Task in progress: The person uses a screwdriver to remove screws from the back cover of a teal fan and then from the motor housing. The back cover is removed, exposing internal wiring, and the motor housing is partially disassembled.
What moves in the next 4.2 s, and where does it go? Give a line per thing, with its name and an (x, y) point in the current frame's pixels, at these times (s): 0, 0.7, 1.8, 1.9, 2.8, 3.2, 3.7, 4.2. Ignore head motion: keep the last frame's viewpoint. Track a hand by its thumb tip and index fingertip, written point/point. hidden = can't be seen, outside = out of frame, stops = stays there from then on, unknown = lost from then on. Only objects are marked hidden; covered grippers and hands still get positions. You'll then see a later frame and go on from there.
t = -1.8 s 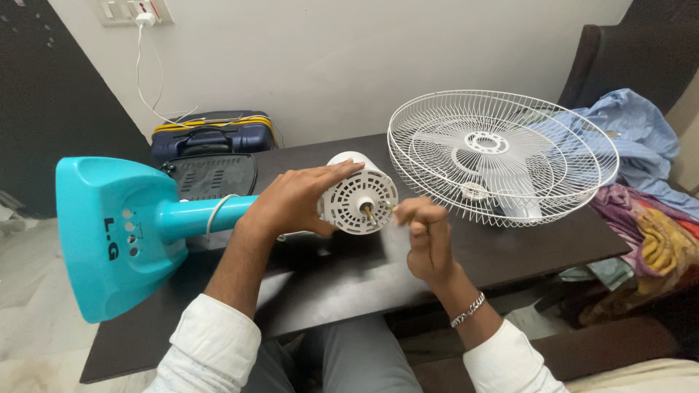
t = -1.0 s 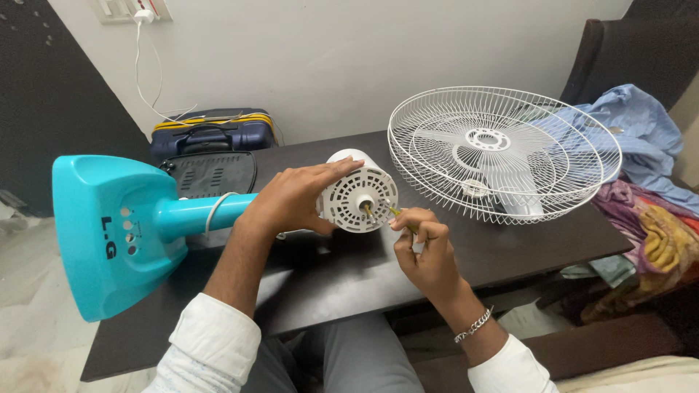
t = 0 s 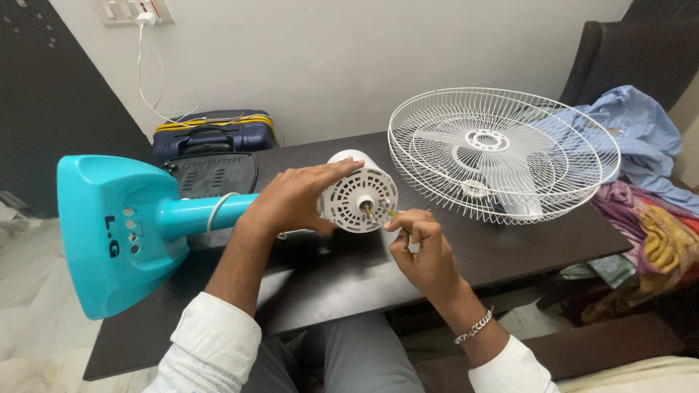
small yellow screwdriver: (401, 225) (401, 224) (394, 218) (393, 214) (397, 203) (388, 208) (394, 209) (401, 217)
right hand: (396, 232)/(410, 233) (395, 231)/(409, 233) (385, 221)/(396, 208) (387, 221)/(394, 205) (394, 208)/(403, 181) (389, 218)/(388, 195) (389, 219)/(395, 195) (391, 227)/(406, 208)

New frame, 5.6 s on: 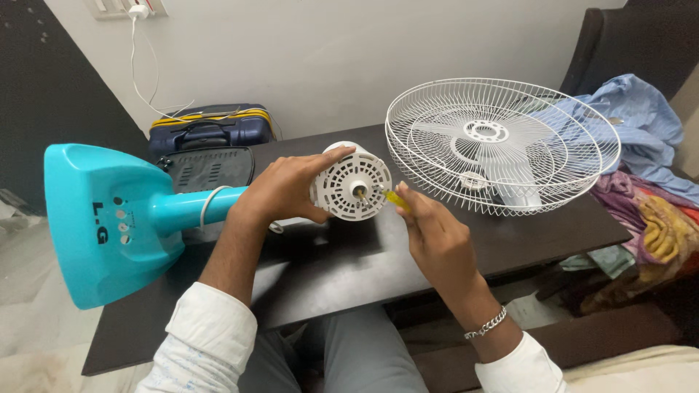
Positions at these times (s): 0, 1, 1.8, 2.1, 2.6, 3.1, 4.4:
small yellow screwdriver: (398, 202) (404, 209) (384, 196) (375, 201) (379, 194) (378, 196) (377, 200)
right hand: (398, 207)/(402, 182) (400, 210)/(409, 197) (438, 218)/(417, 228) (407, 225)/(393, 227) (421, 216)/(410, 228) (406, 203)/(394, 197) (375, 245)/(385, 217)

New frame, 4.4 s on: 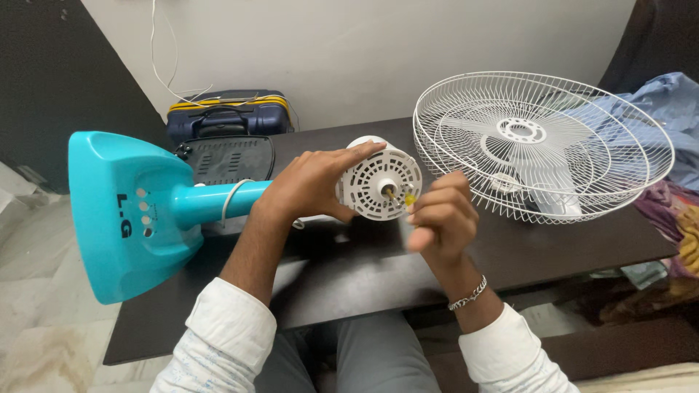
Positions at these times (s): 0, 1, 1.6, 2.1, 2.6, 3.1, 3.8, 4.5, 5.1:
small yellow screwdriver: (410, 201) (423, 211) (429, 202) (419, 205) (415, 209) (430, 208) stops
right hand: (408, 249)/(416, 218) (409, 231)/(426, 210) (430, 215)/(439, 191) (420, 222)/(423, 208) (402, 228)/(409, 218) (410, 224)/(420, 207) (424, 207)/(438, 188) (422, 208)/(437, 181) (422, 219)/(434, 202)

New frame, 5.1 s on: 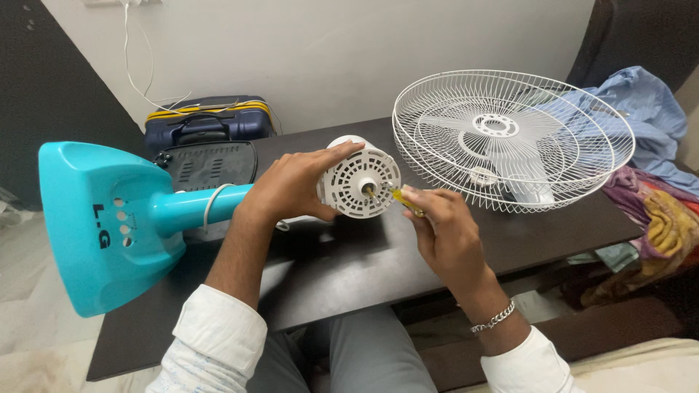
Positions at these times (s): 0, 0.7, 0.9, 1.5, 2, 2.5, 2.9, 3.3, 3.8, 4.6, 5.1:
right hand: (400, 213)/(410, 195) (416, 207)/(418, 182) (394, 211)/(407, 187) (405, 209)/(411, 181) (394, 205)/(404, 185) (392, 211)/(404, 183) (419, 208)/(414, 186) (403, 200)/(411, 174) (391, 205)/(401, 177) (387, 201)/(395, 187) (380, 194)/(390, 187)

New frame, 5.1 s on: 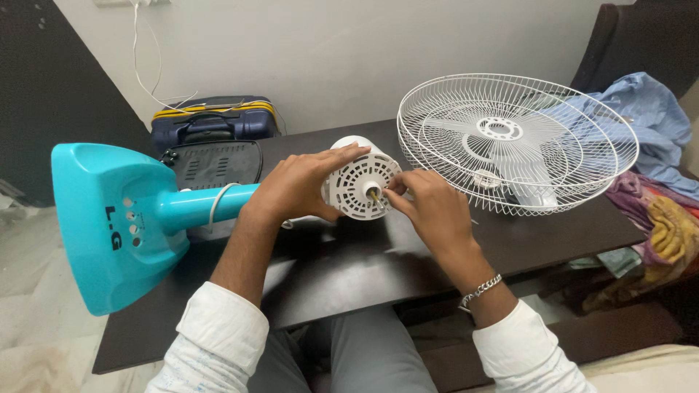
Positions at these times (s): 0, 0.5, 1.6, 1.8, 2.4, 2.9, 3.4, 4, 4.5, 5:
teal table fan with white motor housing: (210, 205) (212, 205) (201, 218) (199, 217) (198, 216) (195, 211) (188, 217) (188, 222) (186, 223) (193, 221)
small yellow screwdriver: hidden hidden hidden hidden hidden (408, 197) (423, 185) (421, 175) (421, 175) (429, 174)
left hand: (334, 219)/(368, 148) (334, 219)/(370, 148) (334, 214)/(357, 139) (334, 214)/(352, 136) (379, 172)/(383, 152) (376, 163)/(374, 157) (382, 176)/(377, 163) (383, 174)/(372, 167) (385, 162)/(377, 153) (385, 177)/(395, 152)
right hand: (385, 195)/(395, 188) (385, 199)/(391, 190) (368, 238)/(393, 159) (365, 231)/(388, 161) (363, 229)/(385, 163) (364, 215)/(396, 148) (386, 180)/(387, 155) (389, 174)/(387, 160) (394, 173)/(390, 159) (394, 182)/(396, 164)

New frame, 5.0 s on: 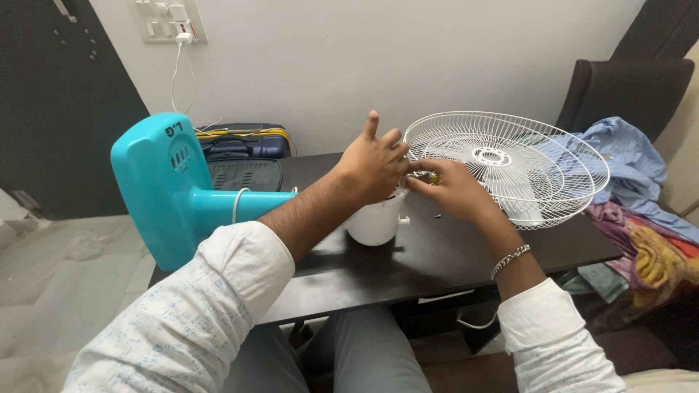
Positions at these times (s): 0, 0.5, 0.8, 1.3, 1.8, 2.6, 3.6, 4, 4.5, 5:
teal table fan with white motor housing: (235, 210) (234, 202) (235, 200) (237, 197) (235, 198) (225, 195) (230, 194) (244, 202) stops
small yellow screwdriver: (433, 178) (436, 181) (438, 183) (435, 191) (435, 195) (434, 195) (431, 199) (450, 189) (500, 241) (489, 225)
left hand: (396, 181)/(404, 162) (392, 181)/(394, 171) (394, 175)/(400, 163) (390, 175)/(387, 156) (386, 177)/(384, 160) (386, 179)/(390, 163) (394, 183)/(394, 167) (436, 171)/(435, 152) (475, 203)/(470, 204) (466, 217)/(455, 212)
right hand: (404, 183)/(405, 171) (414, 177)/(417, 170) (409, 182)/(409, 170) (401, 194)/(402, 172) (399, 208)/(400, 175) (399, 206)/(400, 180) (396, 200)/(405, 170) (430, 176)/(424, 166) (485, 203)/(472, 192) (461, 223)/(459, 215)

